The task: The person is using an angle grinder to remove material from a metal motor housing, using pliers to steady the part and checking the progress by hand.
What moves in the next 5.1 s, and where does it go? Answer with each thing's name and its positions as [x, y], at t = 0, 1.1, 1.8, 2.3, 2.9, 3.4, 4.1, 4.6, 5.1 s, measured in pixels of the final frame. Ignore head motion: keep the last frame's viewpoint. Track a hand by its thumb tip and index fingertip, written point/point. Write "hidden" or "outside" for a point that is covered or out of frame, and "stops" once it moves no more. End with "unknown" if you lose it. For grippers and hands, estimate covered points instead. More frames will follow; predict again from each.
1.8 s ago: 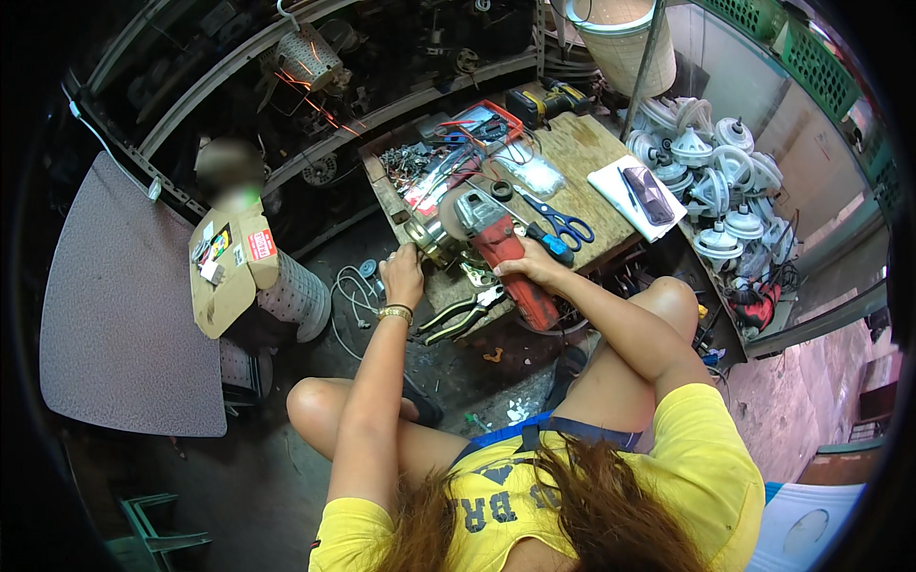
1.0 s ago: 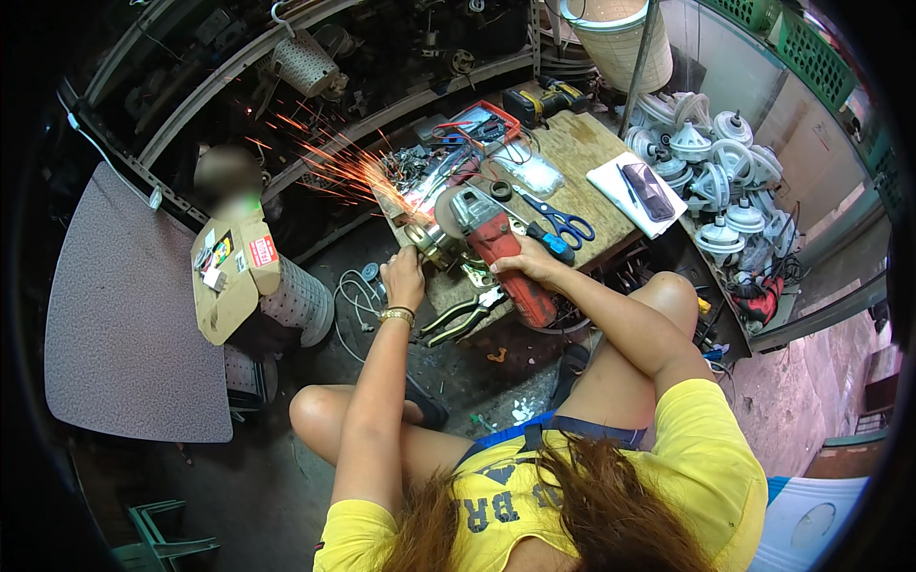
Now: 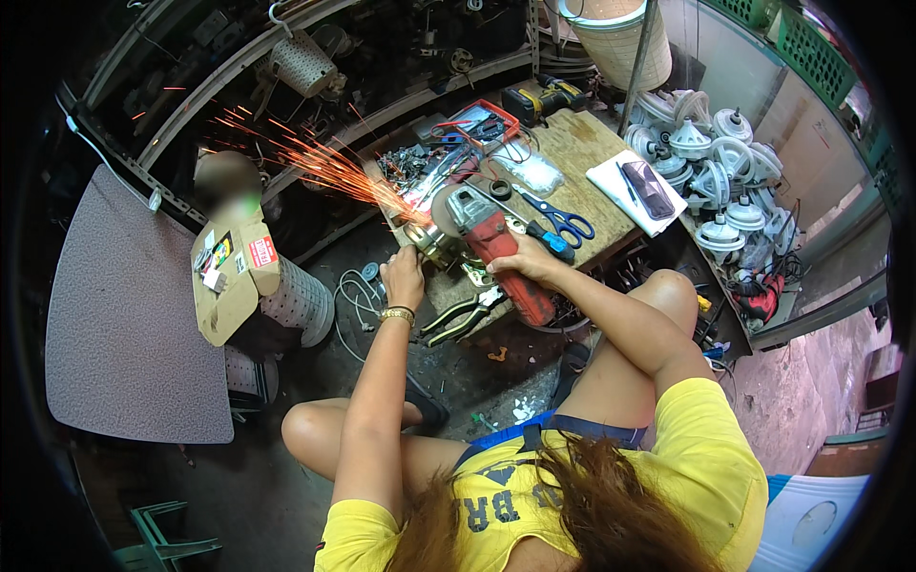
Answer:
left hand: [421, 255]/[415, 256] [420, 254]/[414, 256] [420, 253]/[415, 257] [418, 254]/[413, 256] [433, 259]/[417, 252] [431, 251]/[423, 251] [429, 251]/[423, 248] [423, 249]/[407, 236] [412, 257]/[406, 239]

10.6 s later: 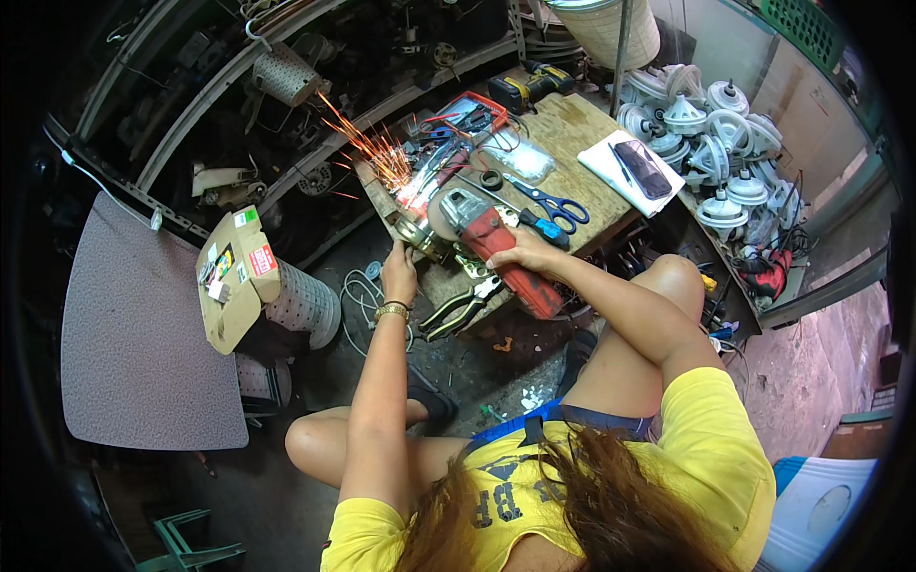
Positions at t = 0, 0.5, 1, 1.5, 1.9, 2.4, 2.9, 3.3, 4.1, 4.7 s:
left hand: [409, 247]/[404, 248] [404, 252]/[399, 249] [428, 254]/[417, 253] [425, 246]/[419, 245] stops
right hand: [490, 265]/[486, 239] [486, 253]/[484, 227] [495, 245]/[492, 216] [496, 246]/[494, 220] [492, 261]/[488, 234] [489, 261]/[484, 240] [489, 257]/[485, 237] stops

